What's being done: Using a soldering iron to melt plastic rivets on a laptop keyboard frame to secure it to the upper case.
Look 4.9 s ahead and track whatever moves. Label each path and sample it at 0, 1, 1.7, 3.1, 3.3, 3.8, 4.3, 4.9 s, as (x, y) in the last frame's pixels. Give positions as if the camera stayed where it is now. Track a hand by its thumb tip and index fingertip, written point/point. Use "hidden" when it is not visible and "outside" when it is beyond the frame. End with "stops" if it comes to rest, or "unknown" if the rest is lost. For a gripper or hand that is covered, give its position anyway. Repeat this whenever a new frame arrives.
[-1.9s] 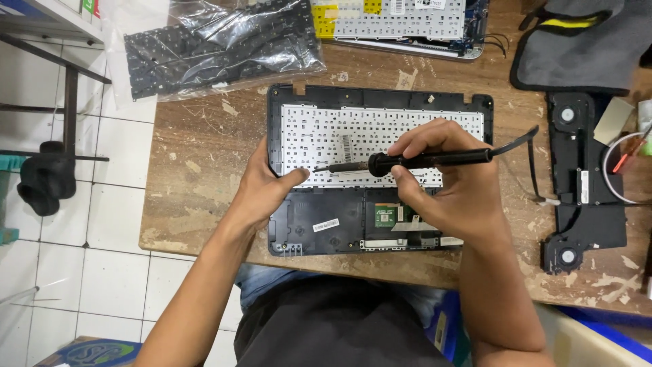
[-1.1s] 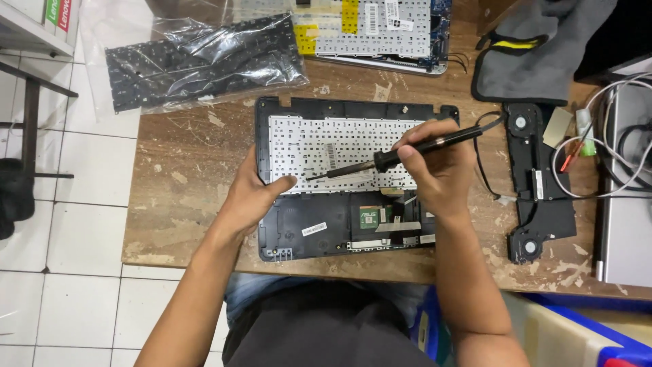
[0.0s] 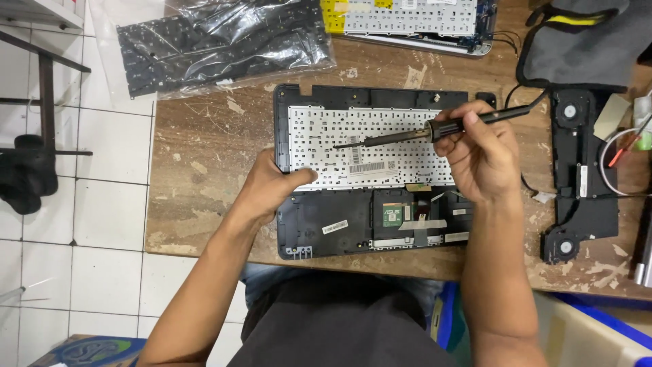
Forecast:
black corded soldering iron: (436, 129) (426, 127) (413, 133) (411, 135) (413, 137) (413, 140) (414, 144) (416, 153)
left hand: (318, 174)/(312, 167) (330, 159)/(319, 162) (322, 163)/(312, 165) (321, 164)/(311, 166) (324, 163)/(315, 164) (318, 166)/(309, 166) stops
right hand: (470, 115)/(456, 114) (438, 117)/(440, 116) (419, 119)/(422, 123) (415, 117)/(424, 131) (414, 122)/(425, 135) (415, 132)/(429, 135) (415, 139)/(431, 134) (413, 163)/(427, 145)

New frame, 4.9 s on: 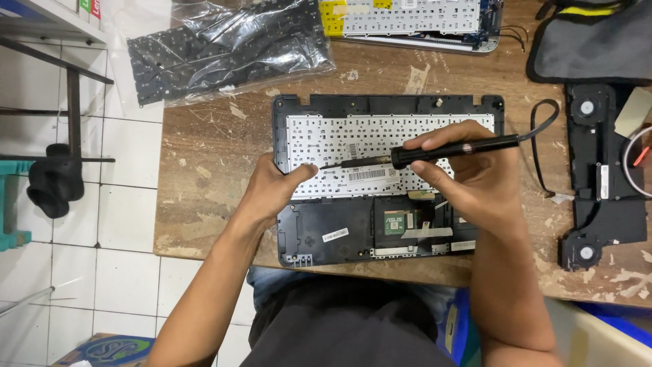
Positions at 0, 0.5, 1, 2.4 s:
black corded soldering iron: (414, 155) (417, 160) (424, 155) (414, 138)
right hand: (411, 165)/(425, 147) (418, 172)/(435, 175) (428, 164)/(446, 156) (425, 126)/(433, 120)

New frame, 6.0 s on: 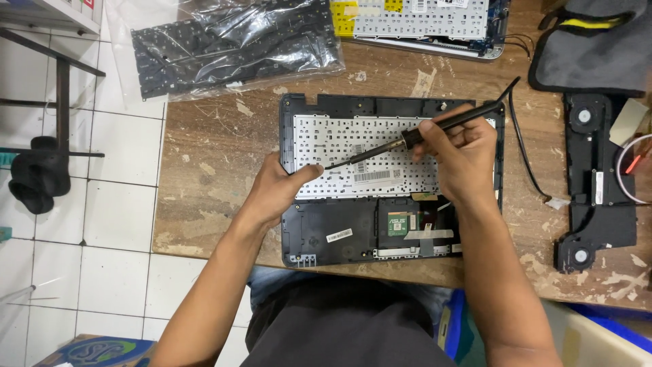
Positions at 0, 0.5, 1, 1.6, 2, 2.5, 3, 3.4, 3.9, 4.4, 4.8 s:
black corded soldering iron: (416, 137) (416, 135) (420, 142) (414, 163) (414, 166) (415, 169) (420, 160) (430, 146) (417, 147) (414, 145) (413, 142)
right hand: (426, 123)/(432, 123) (423, 119)/(427, 124) (422, 131)/(436, 131) (407, 169)/(427, 155) (405, 173)/(424, 163) (408, 177)/(425, 168) (418, 163)/(437, 152) (437, 137)/(451, 135) (430, 130)/(433, 144) (425, 129)/(428, 145) (426, 126)/(431, 143)

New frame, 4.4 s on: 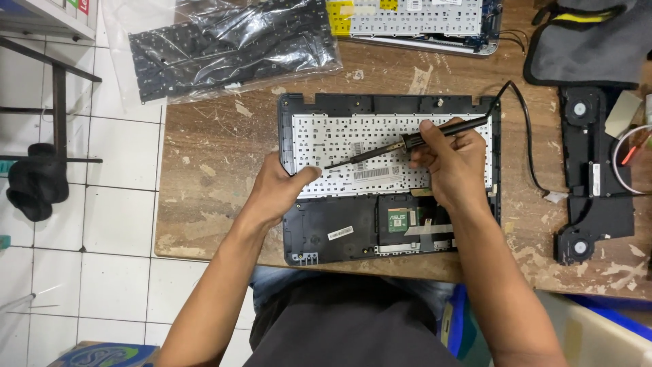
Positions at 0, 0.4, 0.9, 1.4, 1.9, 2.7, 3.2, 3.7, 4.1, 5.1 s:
right hand: (425, 125)/(428, 140) (425, 121)/(431, 139) (430, 119)/(437, 138) (429, 117)/(437, 137) (428, 119)/(435, 137) (429, 114)/(436, 135) (423, 112)/(430, 132) (423, 109)/(430, 130) (422, 107)/(429, 129) (420, 134)/(440, 139)

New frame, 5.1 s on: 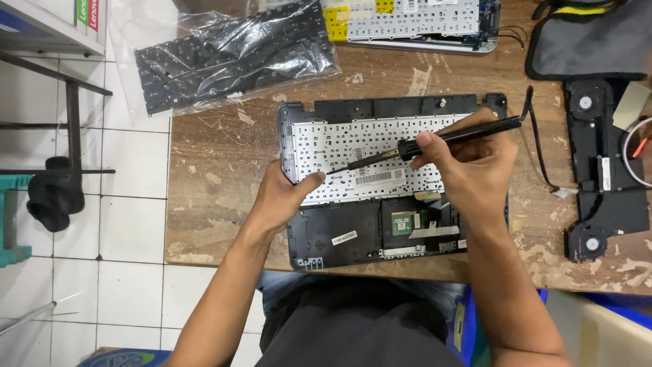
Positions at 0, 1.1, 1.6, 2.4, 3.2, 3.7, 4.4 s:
black corded soldering iron: (420, 146) (426, 165) (430, 161) (423, 149) (421, 148) (419, 147) (416, 143)
right hand: (420, 135)/(440, 139) (436, 179)/(458, 172) (443, 173)/(465, 160) (436, 145)/(445, 134) (432, 142)/(441, 131) (431, 143)/(440, 131) (428, 136)/(437, 128)

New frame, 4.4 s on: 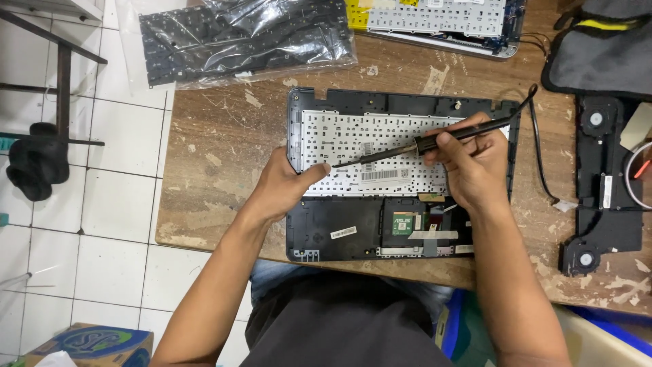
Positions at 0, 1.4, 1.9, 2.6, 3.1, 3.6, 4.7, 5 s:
black corded soldering iron: (428, 143) (438, 159) (453, 159) (433, 145) stops
right hand: (441, 136)/(450, 129) (440, 147)/(464, 151) (459, 145)/(476, 150) (448, 129)/(456, 138) (447, 127)/(455, 135) stops

